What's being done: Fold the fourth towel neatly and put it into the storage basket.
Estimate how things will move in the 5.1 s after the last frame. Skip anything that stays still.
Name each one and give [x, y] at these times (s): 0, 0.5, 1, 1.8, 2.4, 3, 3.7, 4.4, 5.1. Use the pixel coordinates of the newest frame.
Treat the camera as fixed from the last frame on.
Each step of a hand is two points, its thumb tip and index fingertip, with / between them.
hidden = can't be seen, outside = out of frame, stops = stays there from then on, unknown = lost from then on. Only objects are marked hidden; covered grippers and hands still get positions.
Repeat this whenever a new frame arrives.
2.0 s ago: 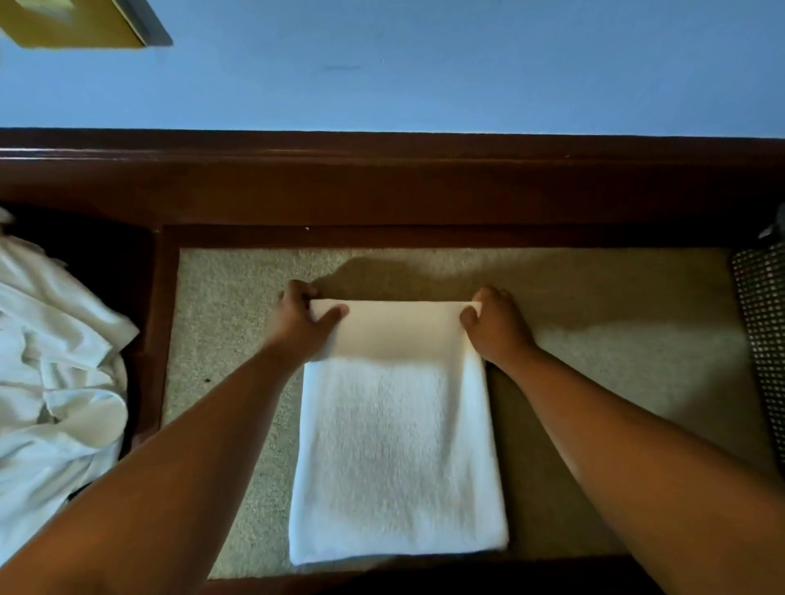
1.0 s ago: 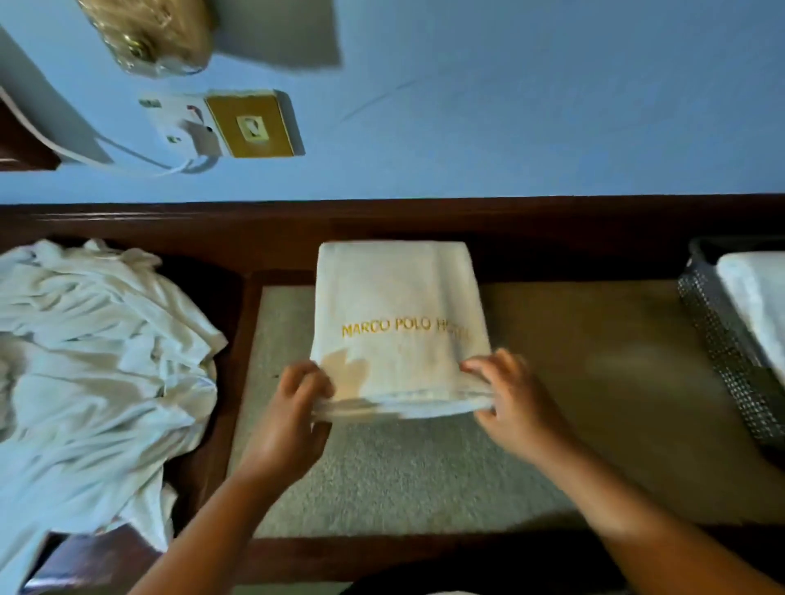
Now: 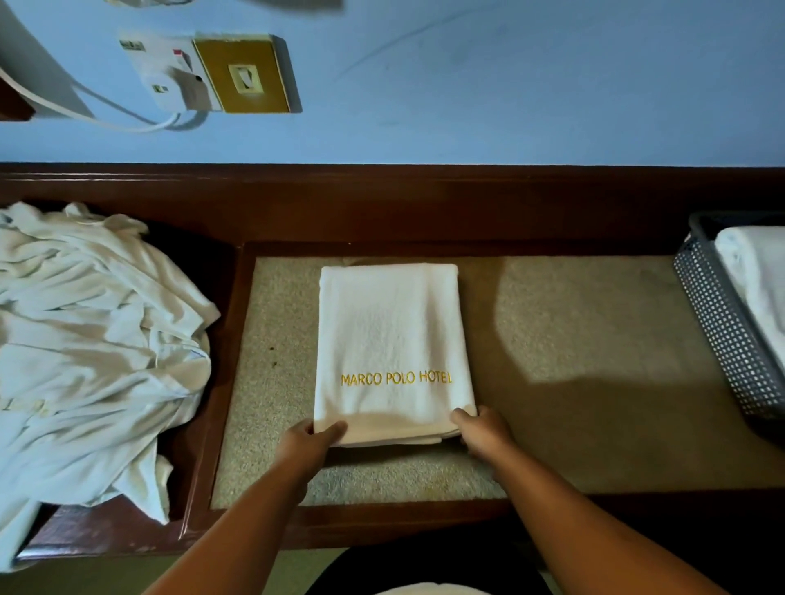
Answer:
white hotel towel with gold lettering: [392, 350] [395, 353] [396, 351] [396, 352] [438, 360] outside outside outside outside
left hand: [342, 426]/[334, 426] [382, 460]/[360, 387] [383, 391]/[363, 346] [346, 304]/[311, 291] [396, 339]/[396, 332] outside outside outside outside
right hand: [453, 413]/[457, 419] [404, 458]/[396, 406] [398, 394]/[418, 349] [433, 305]/[456, 282] [483, 346]/[488, 336] outside outside outside outside

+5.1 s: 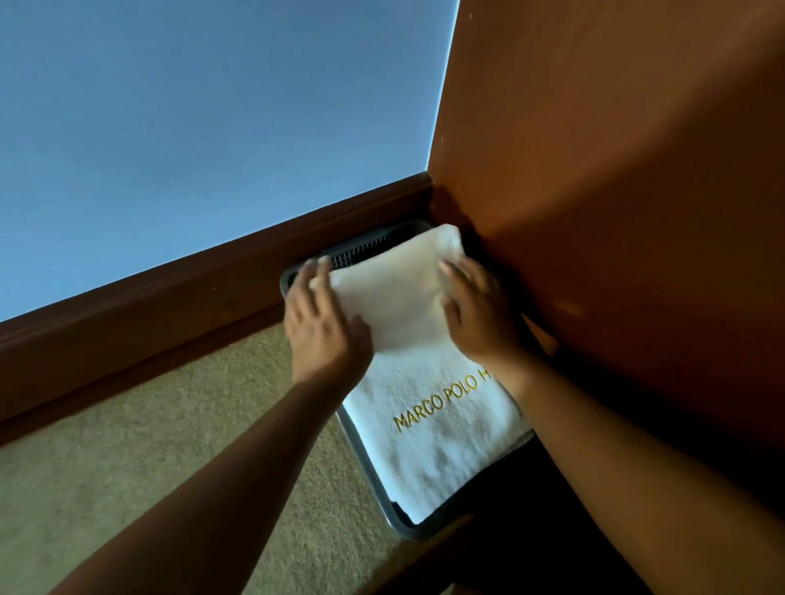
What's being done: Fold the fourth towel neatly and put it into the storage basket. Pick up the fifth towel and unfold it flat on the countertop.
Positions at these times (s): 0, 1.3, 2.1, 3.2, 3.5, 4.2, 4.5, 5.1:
white hotel towel with gold lettering: [421, 366] [415, 343] [384, 373] stops
left hand: [356, 314]/[320, 261] [445, 394]/[415, 337] [351, 535]/[320, 418] outside outside unknown
right hand: [449, 297]/[448, 264] [442, 348]/[444, 314] [441, 455]/[476, 399] outside outside unknown

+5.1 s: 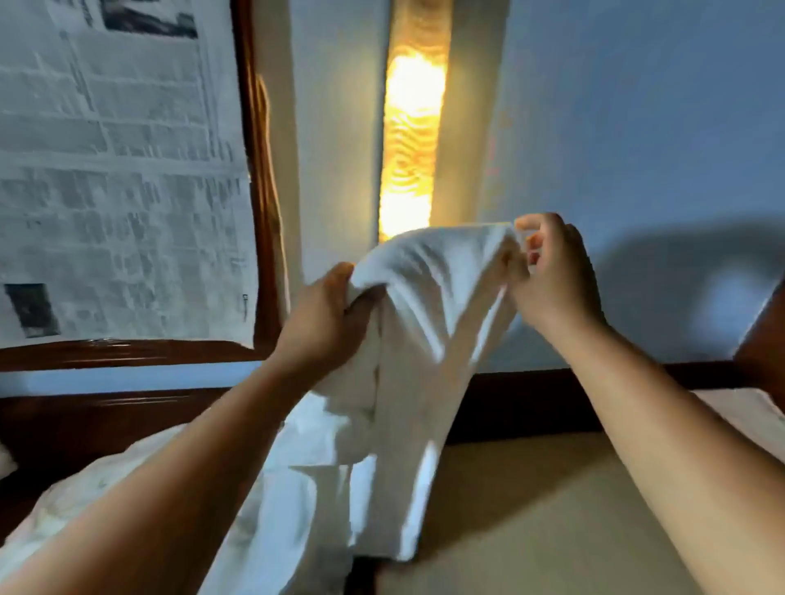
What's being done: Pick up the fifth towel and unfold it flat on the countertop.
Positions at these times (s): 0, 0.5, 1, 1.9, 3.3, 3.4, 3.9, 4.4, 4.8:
white hotel towel with gold lettering: [392, 393] [753, 447] outside [712, 419] outside outside outside outside outside
left hand: [374, 286]/[365, 285] [737, 223]/[711, 254] outside [717, 200]/[679, 212] outside outside outside outside outside
right hand: [512, 251]/[517, 231] outside outside outside outside outside outside outside outside

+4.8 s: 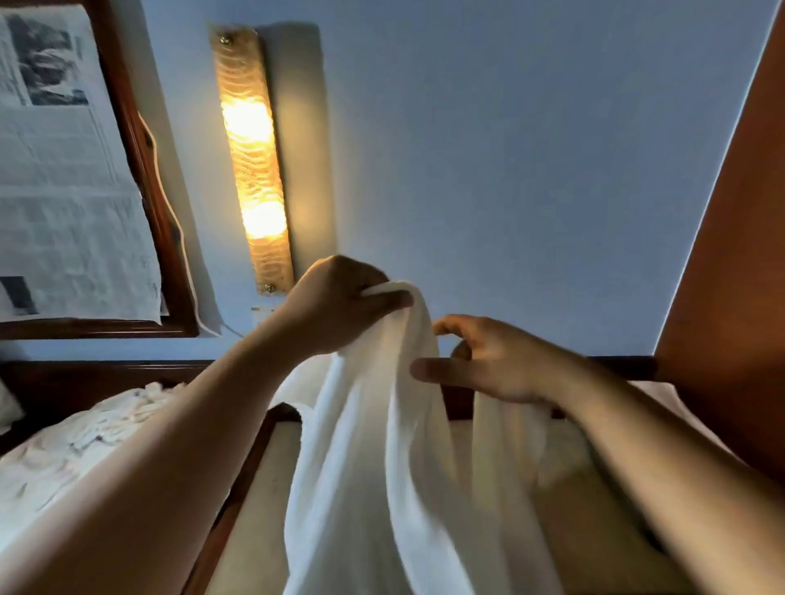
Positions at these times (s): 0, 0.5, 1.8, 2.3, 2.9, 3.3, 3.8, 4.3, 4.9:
white hotel towel with gold lettering: [399, 472] [453, 499] [454, 589] outside outside outside outside outside outside
left hand: [406, 295]/[381, 314] [328, 378]/[330, 373] [400, 477]/[424, 484] [406, 462]/[434, 505] [451, 527]/[454, 526] [463, 533]/[472, 531] [475, 554]/[469, 550] [457, 540]/[450, 575] outside
right hand: [410, 360]/[414, 338] [451, 417]/[451, 420] [455, 481]/[452, 495] [461, 508]/[481, 512] [458, 542]/[460, 529] [475, 544]/[483, 528] [474, 515]/[493, 504] [510, 521]/[527, 513] [528, 529]/[526, 538]

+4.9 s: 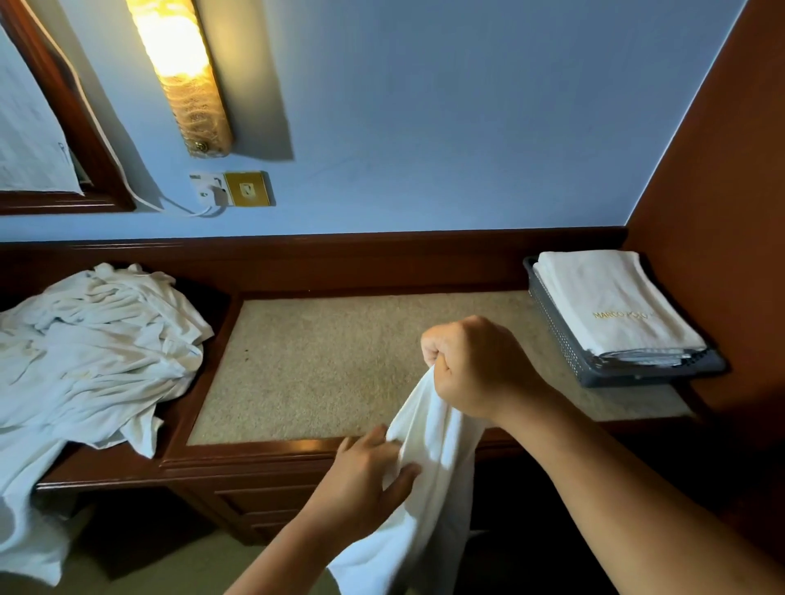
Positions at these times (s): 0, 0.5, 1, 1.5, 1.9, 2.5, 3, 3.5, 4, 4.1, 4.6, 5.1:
white hotel towel with gold lettering: [423, 497] [395, 479] [377, 480] [278, 508] [247, 497] [223, 498] [233, 519] [304, 582] outside outside [329, 512] [331, 441]
left hand: [418, 465]/[396, 478] [239, 537]/[224, 529] [139, 578]/[142, 567] [78, 494]/[67, 511] [47, 449]/[49, 427] [44, 472]/[39, 461] [249, 454]/[248, 463] [288, 473]/[288, 460] [324, 487]/[312, 477] [331, 485]/[319, 474] [191, 346]/[178, 350] [190, 353]/[186, 356]
right hand: [459, 365]/[455, 372] [445, 367]/[460, 367] [451, 370]/[468, 374] [454, 444]/[459, 438] [409, 424]/[412, 428] [381, 454]/[377, 452] [249, 449]/[235, 441] [320, 467]/[317, 481] [328, 494]/[349, 492] [324, 510]/[354, 514] [459, 526]/[484, 527] [480, 433]/[483, 412]

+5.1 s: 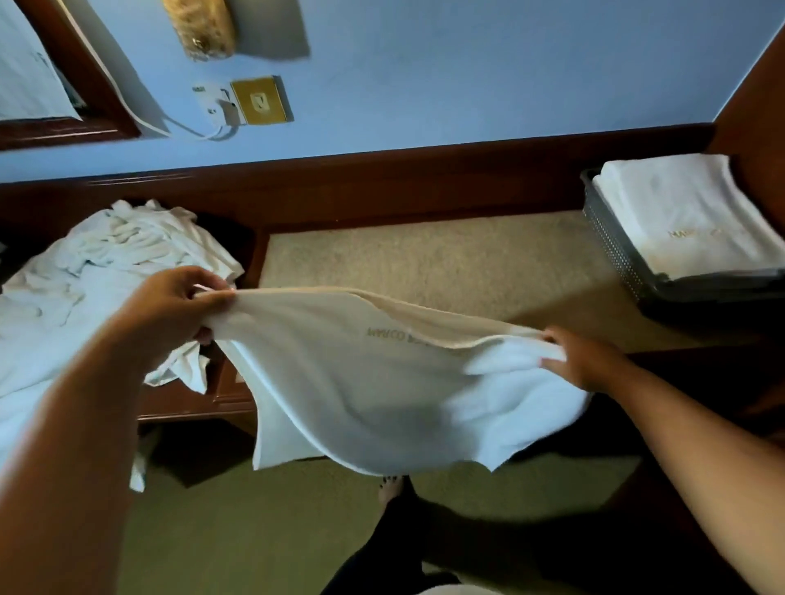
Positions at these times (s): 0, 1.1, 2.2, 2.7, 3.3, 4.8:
white hotel towel with gold lettering: [386, 380] [426, 576] [404, 573] [402, 520] [369, 523] outside
left hand: [230, 293]/[226, 297] [416, 427]/[439, 397] [434, 400]/[433, 408] [256, 346]/[242, 352] [311, 341]/[293, 365] [433, 479]/[424, 463]
right hand: [541, 367]/[543, 346] [432, 437]/[423, 404] [467, 416]/[467, 432] [571, 366]/[572, 371] [486, 431]/[477, 434] [457, 448]/[483, 462]

